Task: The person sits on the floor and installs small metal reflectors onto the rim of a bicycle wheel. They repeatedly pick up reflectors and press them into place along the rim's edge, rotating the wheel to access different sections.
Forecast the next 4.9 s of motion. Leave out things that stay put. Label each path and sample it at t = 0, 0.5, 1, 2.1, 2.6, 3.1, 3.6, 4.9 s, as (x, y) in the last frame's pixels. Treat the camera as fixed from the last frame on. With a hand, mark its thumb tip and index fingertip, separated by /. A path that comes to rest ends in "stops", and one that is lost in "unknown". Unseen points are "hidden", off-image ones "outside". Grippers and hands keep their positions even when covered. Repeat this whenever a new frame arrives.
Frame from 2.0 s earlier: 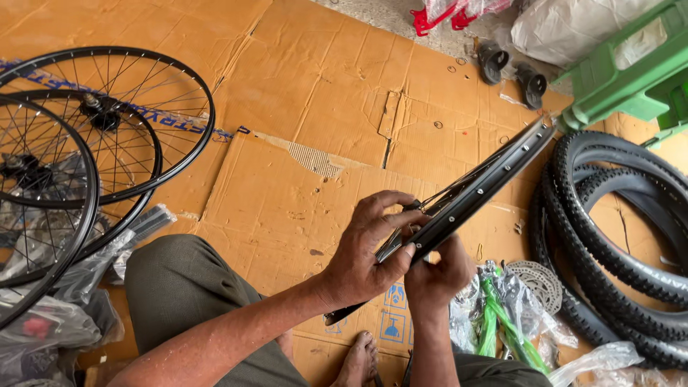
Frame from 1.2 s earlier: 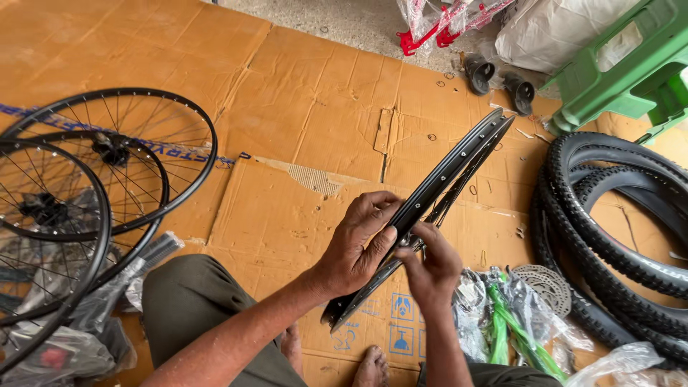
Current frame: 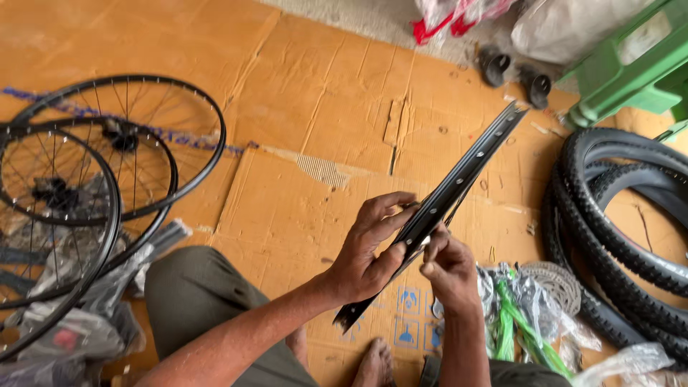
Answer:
left hand: (399, 245)/(417, 210) (403, 248)/(421, 212) (402, 248)/(419, 214) (405, 251)/(419, 218) (405, 249)/(415, 219) (405, 253)/(416, 221) (407, 238)/(412, 232) (396, 243)/(408, 211)
right hand: (415, 267)/(426, 248) (409, 247)/(421, 229) (424, 263)/(427, 249) (425, 261)/(433, 247) (427, 255)/(434, 242) (414, 247)/(425, 229) (415, 252)/(435, 238) (401, 253)/(403, 236)

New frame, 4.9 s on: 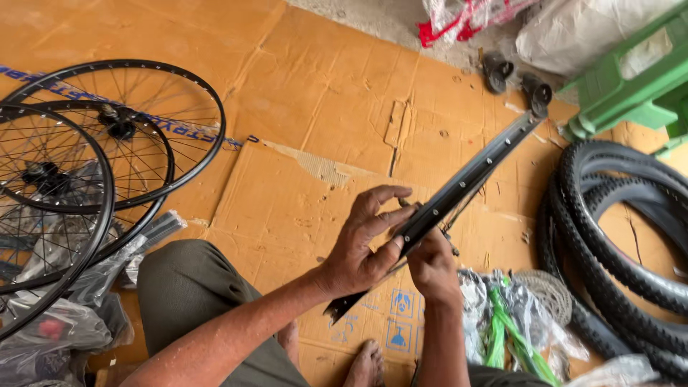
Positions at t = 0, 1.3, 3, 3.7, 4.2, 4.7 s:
black spoked bicycle wheel: (433, 214) (431, 212) (429, 220) (448, 214) (444, 214) (444, 209)
small metal spoke wrench: hidden hidden hidden hidden (420, 240) (395, 244)
left hand: (401, 238)/(414, 208) (397, 241)/(414, 209) (398, 255)/(408, 226) (415, 244)/(415, 227) (410, 237)/(421, 206) (400, 231)/(412, 207)
right hand: (401, 251)/(404, 234) (390, 240)/(397, 224) (434, 262)/(420, 240) (420, 245)/(430, 238) (425, 245)/(415, 234) (402, 242)/(401, 232)

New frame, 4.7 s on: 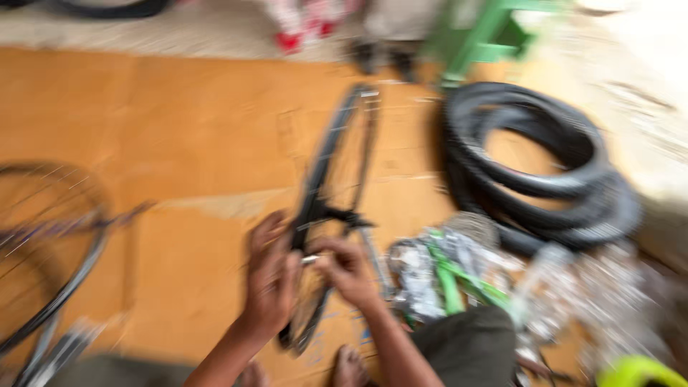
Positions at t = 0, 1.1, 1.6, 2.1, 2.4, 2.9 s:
black spoked bicycle wheel: (328, 215) (364, 218) (322, 224) (324, 227) (321, 218) (317, 219)
small metal spoke wrench: (310, 260) (330, 262) hidden hidden hidden hidden
left hand: (294, 254)/(298, 225) (323, 257)/(326, 225) (304, 265)/(305, 229) stops
right hand: (315, 256)/(312, 246) (312, 259)/(312, 243) (333, 266)/(333, 252) (327, 263)/(330, 250) (336, 266)/(340, 254) (334, 266)/(333, 252)

